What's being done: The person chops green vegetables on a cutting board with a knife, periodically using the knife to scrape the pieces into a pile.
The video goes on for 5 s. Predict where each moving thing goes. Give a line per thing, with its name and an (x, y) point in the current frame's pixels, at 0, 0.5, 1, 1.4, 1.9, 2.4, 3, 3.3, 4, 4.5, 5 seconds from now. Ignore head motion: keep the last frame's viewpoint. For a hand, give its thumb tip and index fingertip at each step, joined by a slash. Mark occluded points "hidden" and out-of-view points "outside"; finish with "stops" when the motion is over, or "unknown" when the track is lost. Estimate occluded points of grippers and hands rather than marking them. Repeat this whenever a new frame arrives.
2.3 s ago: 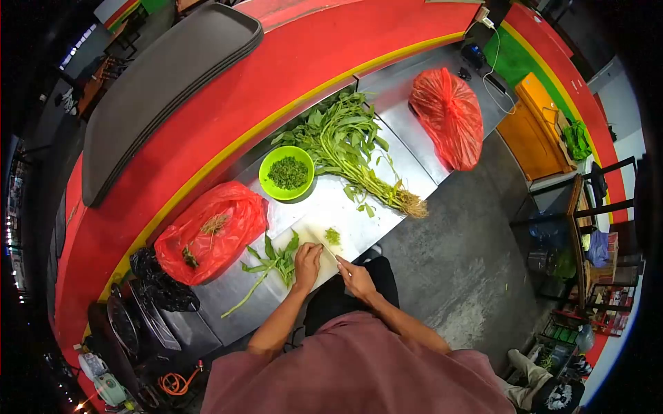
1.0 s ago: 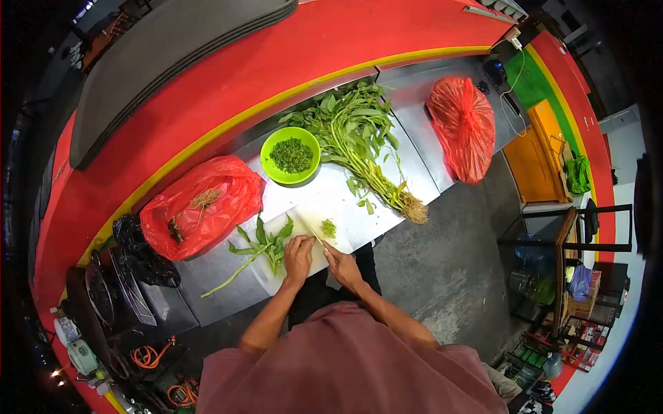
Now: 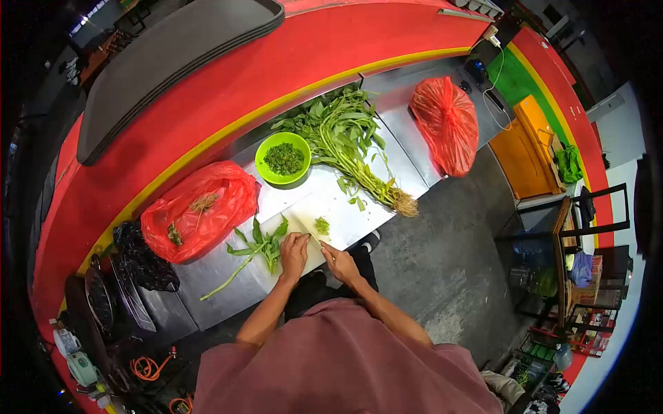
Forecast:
kitchen knife: (313, 238) (309, 232) (308, 232) (308, 233) (308, 235) (307, 235) (317, 223) (316, 225) (320, 234) (328, 242) (334, 251)
left hand: (306, 238)/(307, 233) (306, 238)/(306, 233) (305, 237)/(306, 233) (305, 238)/(306, 233) (305, 238)/(306, 234) (305, 239)/(305, 234) (306, 236)/(306, 232) (315, 249)/(318, 235) (306, 236)/(312, 211) (311, 239)/(319, 227) (307, 234)/(306, 220)
right hand: (324, 248)/(321, 238) (317, 244)/(315, 235) (315, 241)/(313, 232) (313, 239)/(311, 230) (313, 242)/(311, 233) (313, 244)/(311, 233) (327, 247)/(328, 228) (327, 251)/(333, 227) (333, 258)/(338, 235) (339, 263)/(342, 249) (344, 266)/(345, 257)

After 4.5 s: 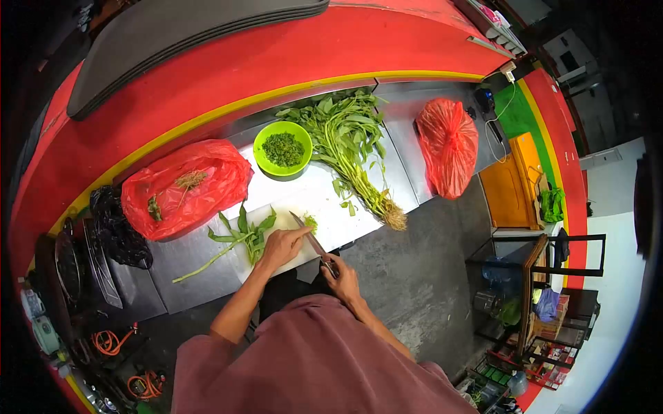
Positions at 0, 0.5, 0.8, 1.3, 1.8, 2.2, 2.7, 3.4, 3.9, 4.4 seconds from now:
kitchen knife: (315, 243) (320, 252) (314, 252) (314, 254) (311, 248) (310, 249) (307, 244) (302, 239) stops
left hand: (299, 237)/(309, 227) (296, 232)/(297, 218) (294, 238)/(292, 231) stops
right hand: (324, 266)/(329, 252) (328, 270)/(330, 260) (330, 273)/(328, 267) (328, 272)/(328, 263) (323, 263)/(323, 257) (321, 264)/(320, 255) (317, 259)/(315, 250) (313, 254)/(312, 244) (313, 254)/(311, 249) (310, 251)/(310, 242)

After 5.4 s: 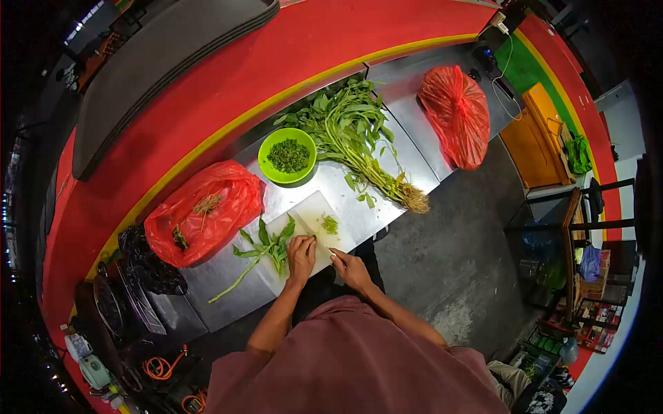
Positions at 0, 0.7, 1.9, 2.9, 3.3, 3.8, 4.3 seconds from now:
kitchen knife: (320, 241) (321, 243) (324, 241) (322, 246) (328, 253) (326, 247) (324, 243)
left hand: (313, 240)/(314, 236) (314, 240)/(313, 237) (314, 240)/(313, 235) (313, 238)/(311, 233) (331, 213)/(324, 198) (313, 214)/(309, 202) (313, 242)/(311, 235)

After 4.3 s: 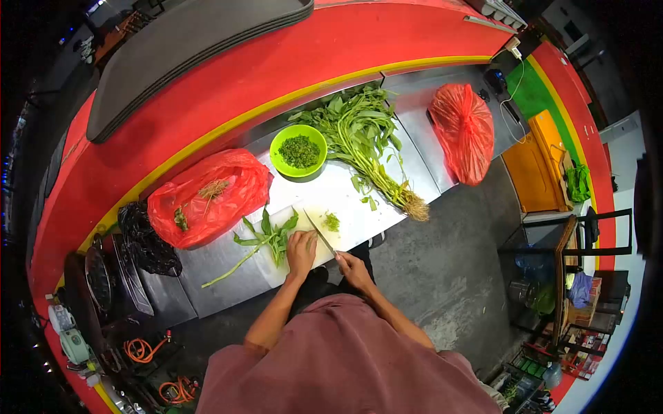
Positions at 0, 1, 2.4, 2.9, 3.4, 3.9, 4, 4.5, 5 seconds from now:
kitchen knife: (324, 239) (323, 240) (342, 229) (353, 230) (347, 230) (344, 224) (341, 224) (345, 224) (339, 224)
left hand: (314, 237)/(313, 230) (316, 235)/(315, 231) (332, 238)/(320, 218) (339, 237)/(324, 208) (332, 226)/(324, 209) (327, 249)/(319, 231) (330, 243)/(320, 225) (317, 231)/(311, 227) (265, 256)/(262, 254)
right hand: (337, 253)/(334, 254) (334, 254)/(333, 247) (352, 250)/(349, 246) (360, 251)/(356, 246) (355, 253)/(351, 247) (356, 243)/(354, 242) (355, 242)/(354, 241) (357, 241)/(355, 238) (351, 246)/(347, 243)

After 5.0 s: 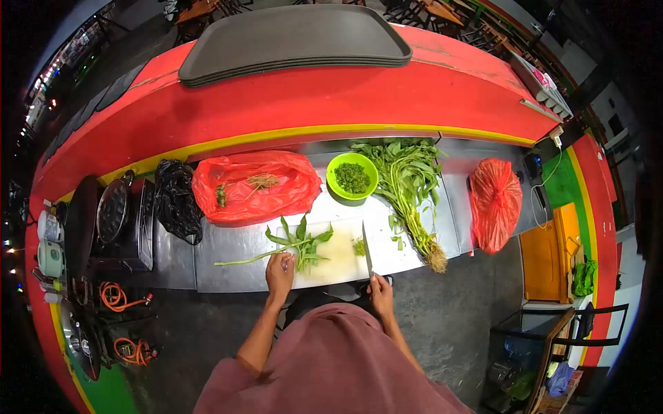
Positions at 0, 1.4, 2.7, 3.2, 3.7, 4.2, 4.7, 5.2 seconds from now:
kitchen knife: (368, 252) (369, 258) (358, 271) (358, 264) (355, 257) stops
single leafy green stalk: (281, 249) (281, 253) (298, 255) stops
left hand: (293, 256)/(290, 253) (326, 248)/(327, 243) (347, 250)/(349, 246) stops
right hand: (372, 274)/(368, 271) (371, 282)/(368, 276) (366, 290)/(365, 284) (366, 283)/(365, 276) (361, 274)/(361, 267) stops

